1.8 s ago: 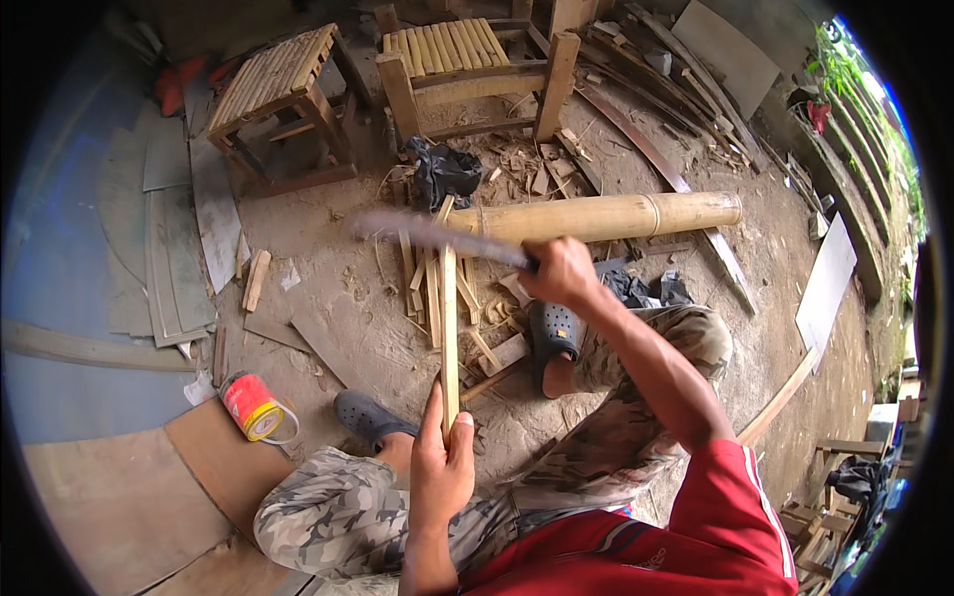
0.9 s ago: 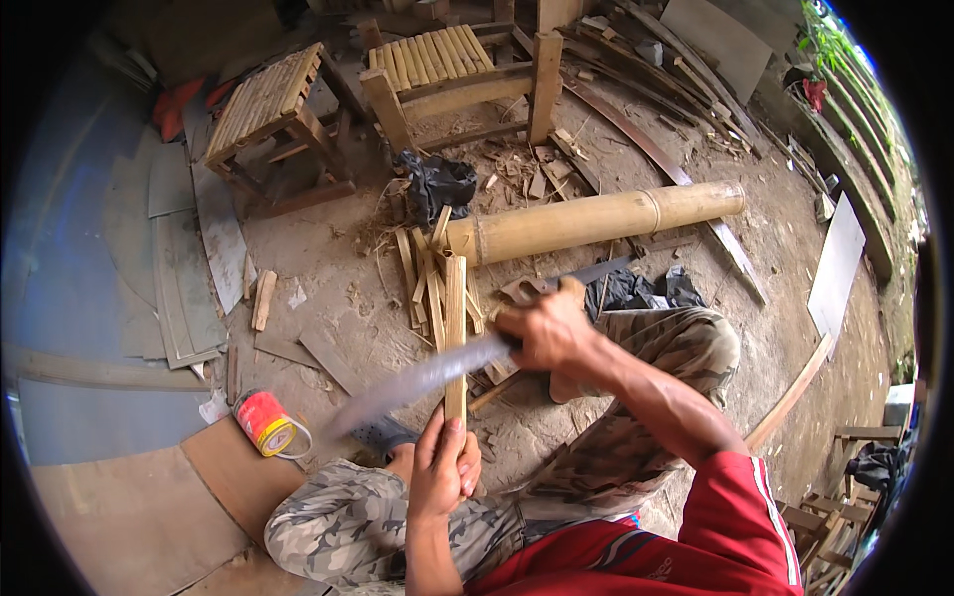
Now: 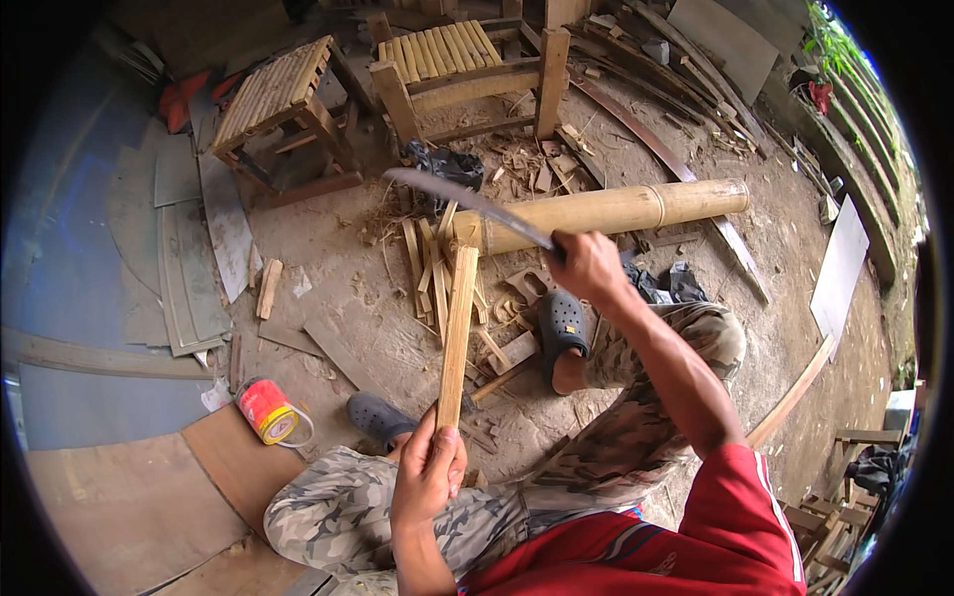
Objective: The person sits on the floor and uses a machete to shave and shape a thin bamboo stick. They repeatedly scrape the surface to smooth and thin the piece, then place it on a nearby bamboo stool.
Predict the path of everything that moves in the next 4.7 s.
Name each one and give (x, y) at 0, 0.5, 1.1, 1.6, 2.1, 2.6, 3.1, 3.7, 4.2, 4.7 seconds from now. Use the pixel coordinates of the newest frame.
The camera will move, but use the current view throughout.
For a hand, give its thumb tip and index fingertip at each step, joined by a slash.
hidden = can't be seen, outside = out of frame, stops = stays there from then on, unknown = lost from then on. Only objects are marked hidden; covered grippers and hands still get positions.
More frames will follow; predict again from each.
machete: (492, 212) (464, 309) (459, 322) (471, 300) (470, 303) (471, 304) (488, 219) (462, 354) (498, 219) (442, 405)
left hand: (454, 427)/(455, 394) (458, 421)/(442, 395) (475, 409)/(455, 389) (476, 415)/(455, 393) (468, 400)/(450, 370) (475, 416)/(456, 387) (467, 419)/(458, 395) (464, 417)/(466, 394) (445, 413)/(464, 393) (443, 397)/(466, 372)
right hand: (553, 255)/(556, 254) (530, 311)/(533, 309) (518, 327)/(523, 319) (526, 302)/(526, 302) (525, 301)/(529, 293) (525, 291)/(530, 291) (548, 268)/(554, 271) (522, 338)/(525, 330) (553, 263)/(559, 266) (512, 378)/(509, 368)

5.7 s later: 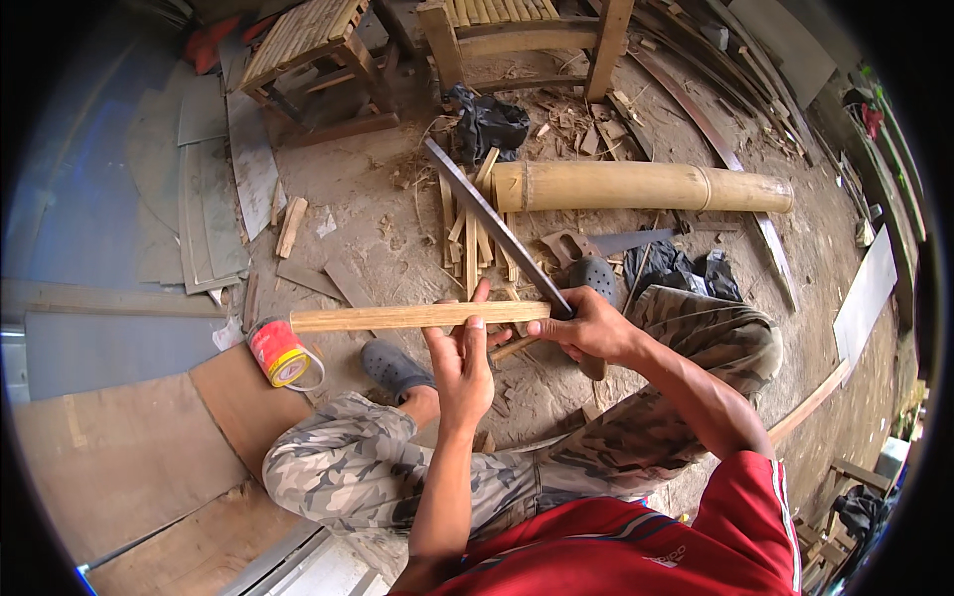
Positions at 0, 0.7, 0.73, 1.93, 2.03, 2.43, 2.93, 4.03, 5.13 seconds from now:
machete: (514, 249) (629, 208) (629, 208) (482, 328) (483, 346) (496, 317) (490, 324) (522, 221) (493, 264)
thin bamboo strip: (422, 316) (552, 338) (554, 338) (500, 310) (504, 312) (501, 302) (505, 305) (521, 317) (471, 314)
left hand: (473, 318)/(458, 295) (451, 437)/(502, 393) (452, 418)/(514, 392) (470, 348)/(508, 336) (472, 353)/(504, 330) (464, 351)/(501, 346) (475, 355)/(504, 328) (491, 371)/(506, 339) (458, 359)/(483, 342)
right hand: (531, 326)/(547, 334) (611, 230)/(615, 249) (612, 232)/(615, 248) (555, 334)/(556, 325) (556, 332)/(558, 324) (563, 307)/(557, 292) (556, 302)/(559, 295) (586, 254)/(585, 251) (548, 301)/(569, 286)

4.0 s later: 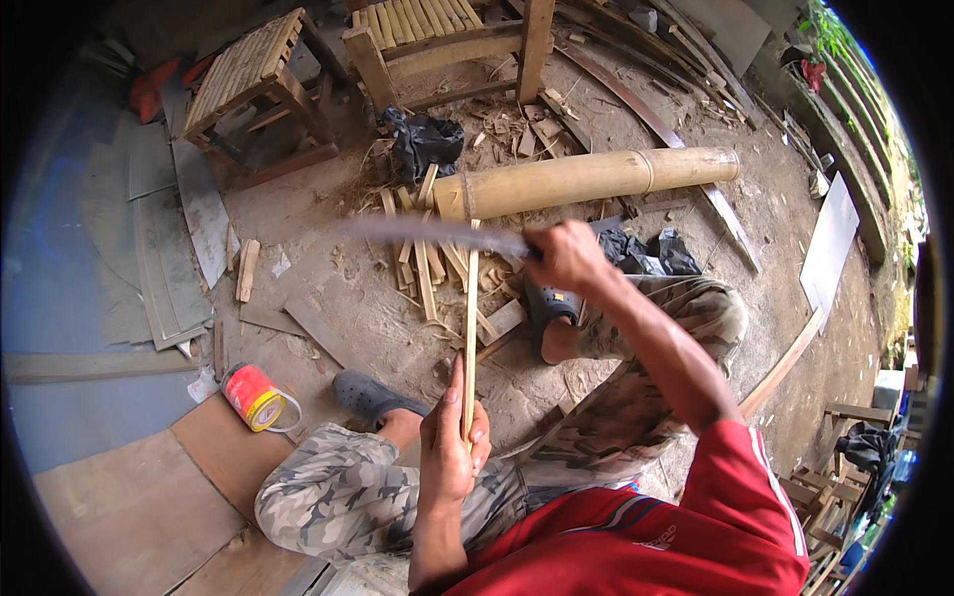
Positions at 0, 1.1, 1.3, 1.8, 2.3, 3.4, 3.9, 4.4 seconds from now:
machete: (462, 235) (436, 284) (429, 376) (450, 276) (442, 312) (441, 281) (478, 195) (447, 271)
thin bamboo strip: (471, 331) (423, 336) (427, 329) (448, 338) (465, 325) (445, 334) (435, 330) (346, 339)
left hand: (450, 388)/(462, 354) (417, 381)/(440, 360) (428, 381)/(449, 375) (444, 405)/(440, 371) (451, 409)/(457, 368) (426, 379)/(446, 345) (416, 373)/(441, 342) (384, 347)/(395, 319)
right hand: (529, 258)/(528, 255) (494, 311)/(516, 291) (476, 381)/(500, 339) (500, 291)/(532, 279) (490, 320)/(521, 299) (494, 299)/(529, 299) (518, 233)/(543, 254) (478, 363)/(475, 361)

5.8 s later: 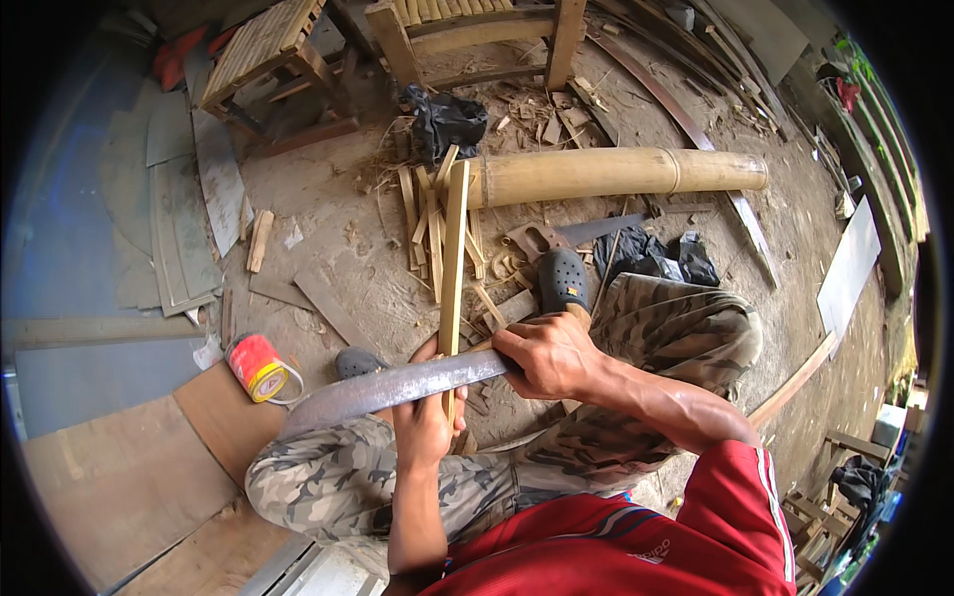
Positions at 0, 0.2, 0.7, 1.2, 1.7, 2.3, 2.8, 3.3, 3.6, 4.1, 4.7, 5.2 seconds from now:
machete: (429, 378) (439, 316) (469, 254) (439, 350) (444, 298) (516, 205) (599, 132) (630, 65) (639, 68) (655, 66) (660, 72) (659, 75)
thin bamboo strip: (450, 291) (453, 301) (449, 318) (454, 305) (461, 321) (413, 233) (539, 115) (518, 2) outside outside stops
left hand: (436, 360)/(453, 350) (437, 369)/(458, 356) (432, 384)/(445, 359) (434, 378)/(449, 354) (442, 391)/(454, 365) (425, 273)/(445, 281) (544, 162)/(556, 159) (534, 27)/(533, 32) (526, 4)/(520, 8) (527, 7)/outside (524, 22)/(513, 8) (520, 25)/(513, 6)
right hand: (511, 363)/(514, 353) (520, 321)/(527, 316) (537, 283)/(543, 277) (520, 334)/(520, 324) (523, 296)/(528, 292) (496, 273)/(501, 287) (568, 196)/(570, 196) (605, 90)/(604, 109) (621, 102)/(629, 119) (634, 101)/(641, 121) (642, 106)/(648, 128) (643, 107)/(648, 133)

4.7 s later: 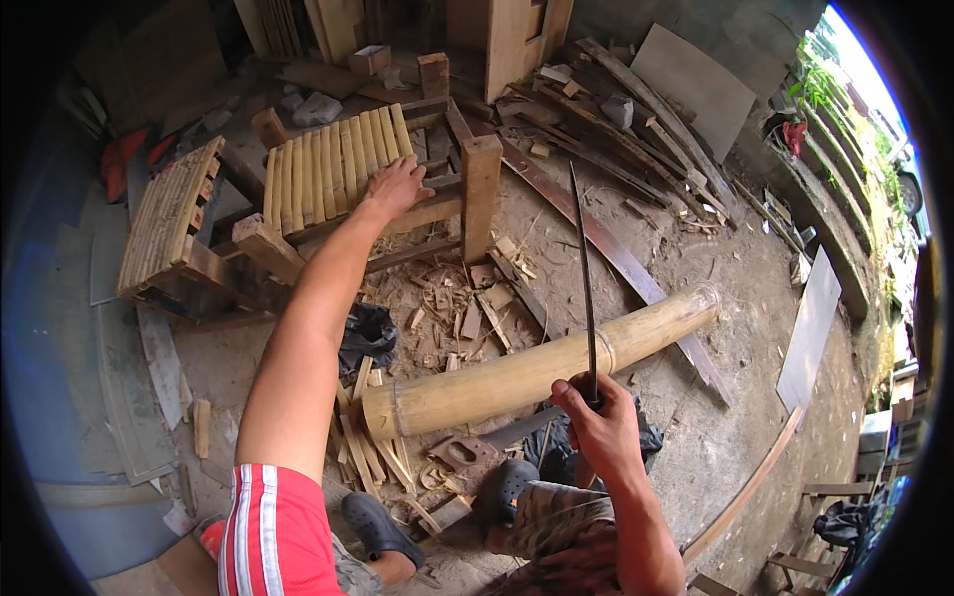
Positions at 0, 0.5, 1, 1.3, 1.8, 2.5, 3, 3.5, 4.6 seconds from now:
machete: (590, 313) (589, 313) (578, 314) (586, 313) (580, 311) (598, 316) (597, 319) (596, 322) (500, 444)
left hand: (432, 192)/(419, 168) (427, 197)/(419, 166) (415, 199)/(407, 163) (410, 200)/(418, 166) (428, 193)/(416, 157) (426, 162)/(401, 136) (415, 189)/(417, 160) (418, 194)/(419, 168) (430, 527)/(413, 505)
right hand: (559, 385)/(566, 402) (560, 384)/(567, 403) (552, 385)/(559, 403) (558, 384)/(563, 402) (557, 386)/(560, 401) (576, 386)/(576, 402) (576, 387)/(577, 404) (578, 391)/(579, 408) (525, 479)/(544, 455)

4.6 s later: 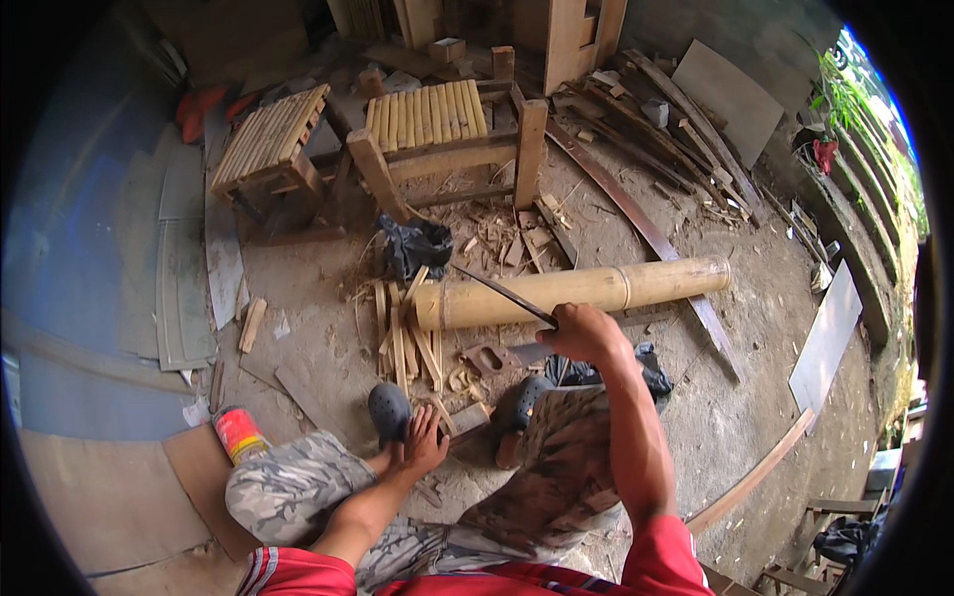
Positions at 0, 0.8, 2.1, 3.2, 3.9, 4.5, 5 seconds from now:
machete: (525, 304) (516, 399) (411, 357) (384, 449) (391, 429) (359, 412) (358, 409)
thin bamboo strip: (398, 343) (398, 376) (353, 415) (337, 439) (344, 426) (333, 425) (334, 422)
left hand: (446, 434)/(435, 409) (415, 403)/(405, 396) (351, 417)/(352, 425) (327, 430)/(346, 432) (345, 431)/(352, 436) (326, 422)/(345, 424) (326, 422)/(343, 424)
right hand: (541, 336)/(560, 325) (541, 418)/(538, 395) (435, 382)/(435, 357) (392, 467)/(409, 472) (399, 447)/(411, 451) (373, 436)/(387, 440) (371, 439)/(382, 443)

